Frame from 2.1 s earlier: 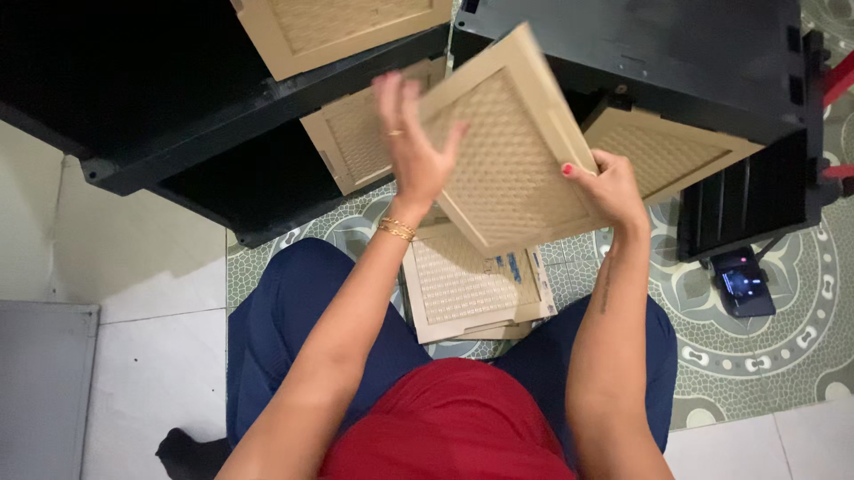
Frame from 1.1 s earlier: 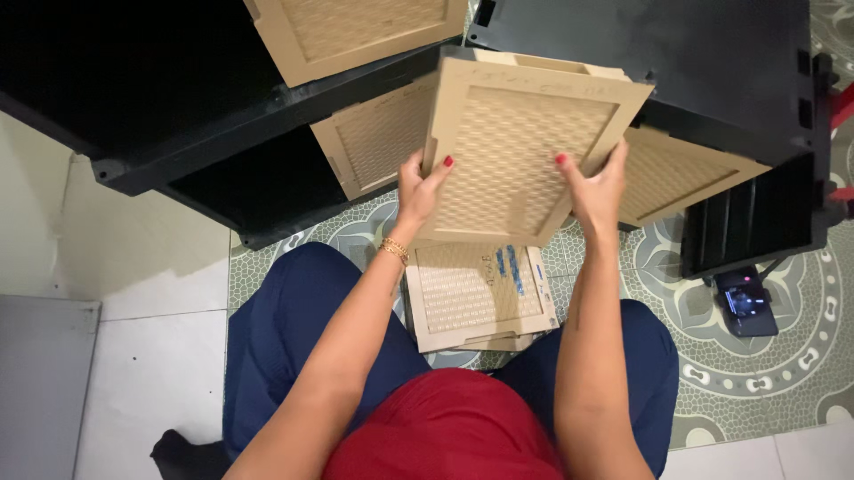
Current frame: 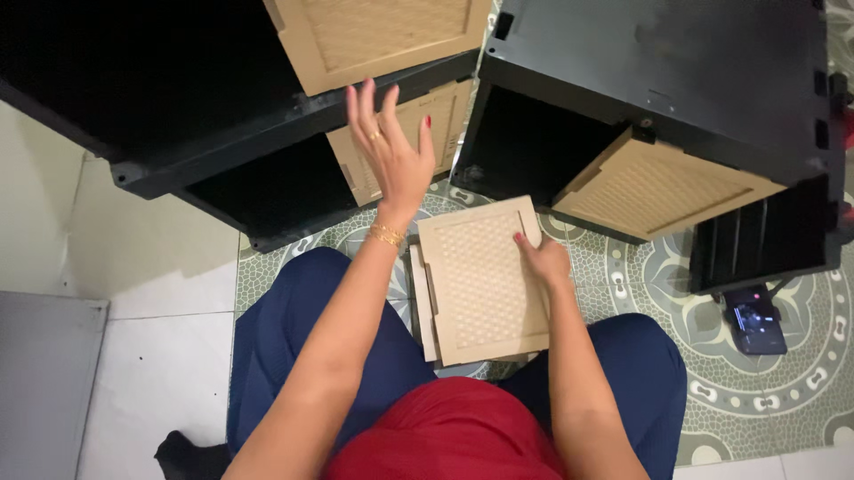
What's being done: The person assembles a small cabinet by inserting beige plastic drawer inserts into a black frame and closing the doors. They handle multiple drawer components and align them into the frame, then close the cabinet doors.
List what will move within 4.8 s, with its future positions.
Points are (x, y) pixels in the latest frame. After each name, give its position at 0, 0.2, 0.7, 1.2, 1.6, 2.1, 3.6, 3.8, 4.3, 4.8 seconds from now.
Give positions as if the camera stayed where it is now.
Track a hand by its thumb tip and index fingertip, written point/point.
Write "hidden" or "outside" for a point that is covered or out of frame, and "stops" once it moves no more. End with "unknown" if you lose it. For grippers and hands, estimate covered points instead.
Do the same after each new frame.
beige woven-pattern door panel with faint writing: (483, 283) (485, 288) (479, 292) (479, 292) (479, 292) (479, 292) (479, 286) (483, 281) (629, 134) (629, 55)
left hand: (424, 120)/(390, 87) (410, 88)/(367, 50) (406, 116)/(363, 62) (388, 130)/(376, 80) (411, 140)/(381, 90) (414, 134)/(379, 86) (406, 133)/(374, 80) (405, 131)/(376, 80) (420, 120)/(377, 82) (425, 121)/(375, 80)
right hand: (516, 238)/(537, 240) (518, 248)/(542, 254) (475, 77)/(504, 28) (474, 113)/(510, 42) (470, 124)/(514, 49) (478, 126)/(514, 56) (515, 242)/(536, 236) (510, 240)/(518, 218) (730, 162)/(711, 145) (634, 128)/(615, 161)

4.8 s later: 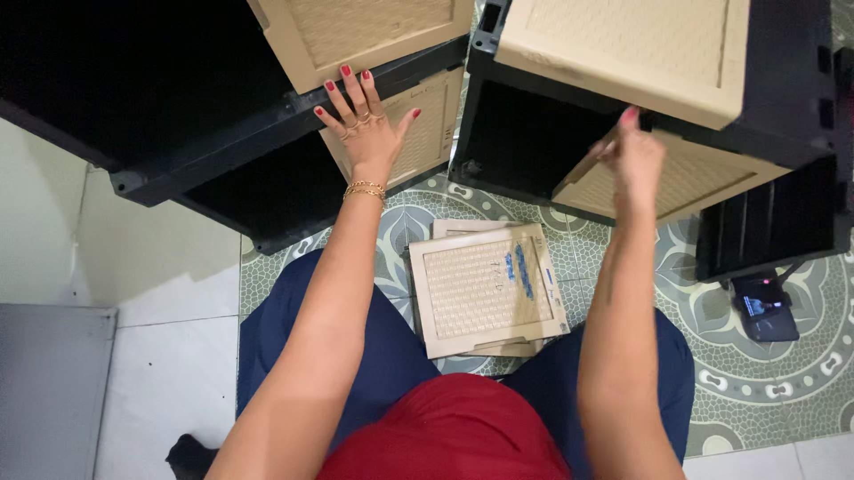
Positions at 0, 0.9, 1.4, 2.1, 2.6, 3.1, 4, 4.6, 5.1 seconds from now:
beige door panel with blue scribbles: (486, 291) (482, 285) (486, 214) (504, 207) (503, 206) (512, 217) (513, 166) (513, 146) (529, 141)
left hand: (417, 112)/(362, 71) (403, 121)/(362, 71) (396, 125)/(359, 66) (389, 128)/(357, 63) (377, 122)/(356, 58) (489, 174)/(490, 130) (469, 118)/(460, 90) (468, 115)/(461, 84) (471, 124)/(477, 84)
right hand: (632, 112)/(613, 146) (528, 257)/(546, 260) (535, 199)/(547, 188) (511, 176)/(530, 158) (510, 179)/(526, 156) (498, 181)/(522, 161) (551, 155)/(568, 124) (547, 154)/(563, 128) (562, 166)/(579, 145)

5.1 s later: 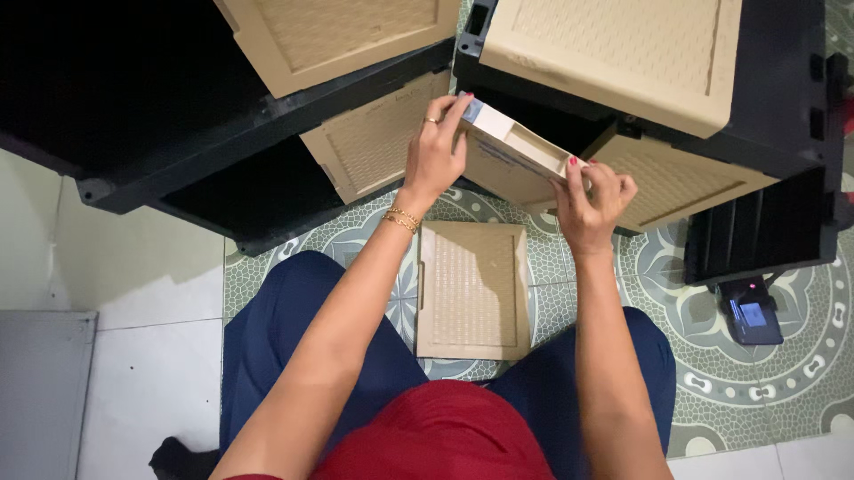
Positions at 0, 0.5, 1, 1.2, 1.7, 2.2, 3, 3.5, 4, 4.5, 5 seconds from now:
beige door panel with blue scribbles: (514, 160) (504, 158) (508, 157) (511, 155) (510, 154) (513, 152) (512, 146) (517, 141) (517, 140) (519, 139) (510, 144)
left hand: (461, 137)/(467, 98) (452, 134)/(452, 104) (456, 129)/(453, 98) (458, 135)/(454, 106) (455, 134)/(461, 113) (459, 134)/(466, 117) (460, 124)/(466, 108) (465, 110)/(471, 93) (464, 107)/(470, 90) (465, 119)/(470, 102) (458, 129)/(466, 96)
right hand: (553, 181)/(569, 161) (548, 174)/(556, 150) (551, 159)/(560, 135) (555, 167)/(562, 144) (552, 155)/(558, 135) (556, 158)/(561, 143) (555, 145)/(564, 128) (561, 137)/(567, 119) (558, 134)/(566, 114) (565, 130)/(569, 125) (550, 139)/(566, 122)

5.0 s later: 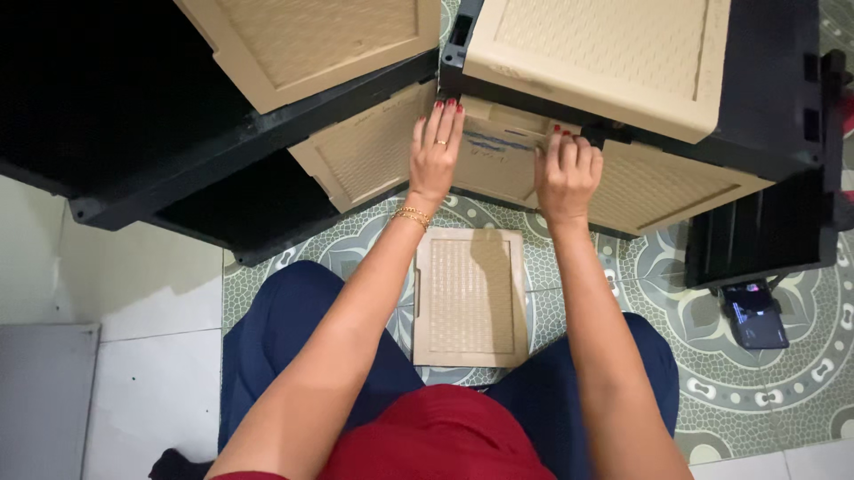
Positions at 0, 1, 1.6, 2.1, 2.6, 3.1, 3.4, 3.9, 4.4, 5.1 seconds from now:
beige door panel with blue scribbles: (499, 156) (500, 161) (483, 160) (525, 135) stops
small black plastic cabinet: (614, 129) (614, 129) (614, 129) (614, 129) (614, 129) (614, 129) (614, 129) (614, 129) (610, 127) (612, 91)
left hand: (450, 138)/(457, 106) (447, 144)/(455, 106) (447, 147)/(456, 105) (441, 143)/(453, 105) (450, 112)/(460, 56) (451, 108)/(459, 59) (453, 106)/(459, 60) (452, 110)/(455, 63) (449, 110)/(449, 61) (460, 80)/(466, 40)
right hand: (542, 148)/(558, 131) (535, 88)/(544, 59) (505, 111)/(505, 73) (497, 110)/(508, 72) (494, 107)/(503, 70) (478, 118)/(502, 70) (477, 126)/(500, 69) (483, 138)/(516, 85) (573, 167)/(620, 113) (566, 151)/(638, 74)

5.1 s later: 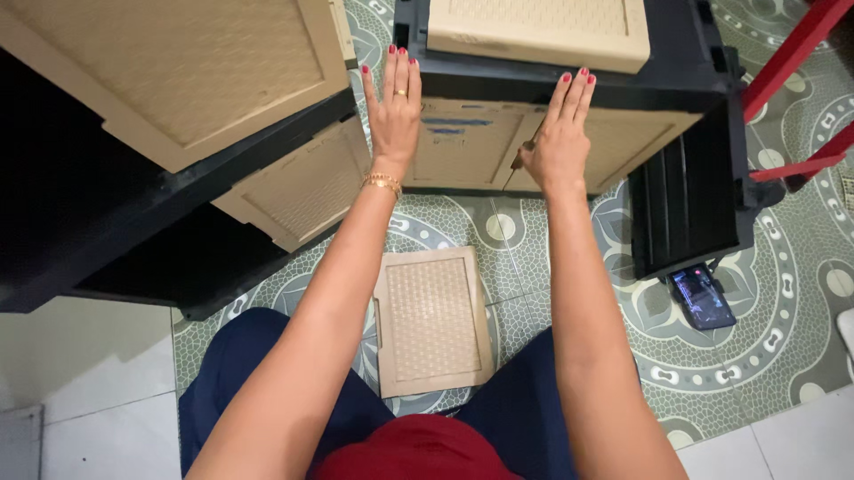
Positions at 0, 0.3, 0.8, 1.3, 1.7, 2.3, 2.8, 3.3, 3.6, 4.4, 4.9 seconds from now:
plain beige woven-pattern door panel: (432, 320) (432, 320) (432, 320) (442, 318) (438, 323) (443, 254) (442, 267) (445, 264) (446, 263) (444, 268) (436, 269)
small black plastic cabinet: (550, 93) (551, 88) (564, 85) stops
left hand: (410, 96)/(410, 59) (441, 130)/(416, 68) (413, 307)/(412, 269) (414, 283)/(412, 244) (403, 260)/(401, 257) (413, 206)/(415, 188) (432, 243)/(411, 209) stops
right hand: (519, 153)/(572, 75) (523, 146)/(570, 70) (528, 142)/(583, 70) (459, 295)/(488, 267) (455, 292)/(473, 284) (489, 238)/(502, 225) (484, 259)/(503, 240) stops

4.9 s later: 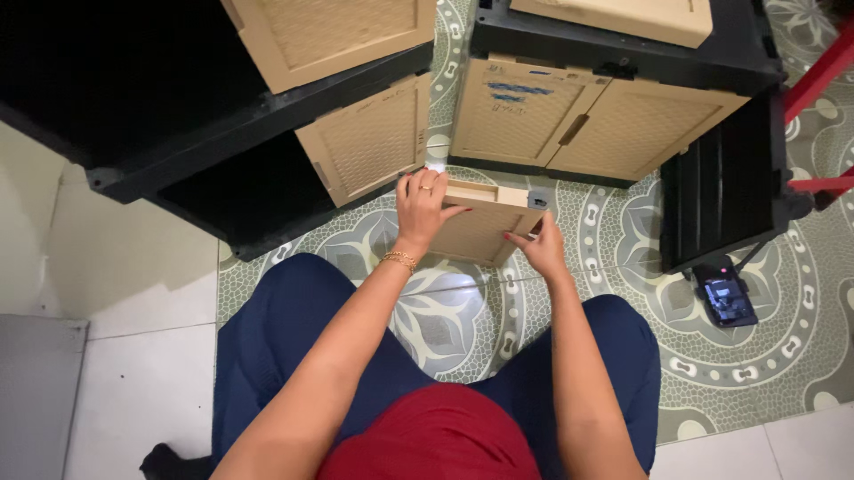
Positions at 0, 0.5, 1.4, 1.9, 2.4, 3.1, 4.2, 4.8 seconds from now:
plain beige woven-pattern door panel: (475, 220) (479, 220) (482, 218) (459, 141) (425, 132) (332, 172) (264, 220) (249, 213)
left hand: (465, 207)/(444, 174) (461, 210)/(444, 174) (468, 206)/(445, 167) (377, 158)/(352, 152) (349, 167)/(290, 144) (278, 160)/(238, 120) (231, 220)/(204, 218) (218, 218)/(191, 220)
right hand: (507, 236)/(528, 216) (507, 236)/(531, 211) (506, 246)/(520, 231) (514, 208)/(526, 195) (500, 156)/(509, 146) (380, 172)/(404, 149) (315, 196)/(308, 162) (299, 187)/(288, 153)

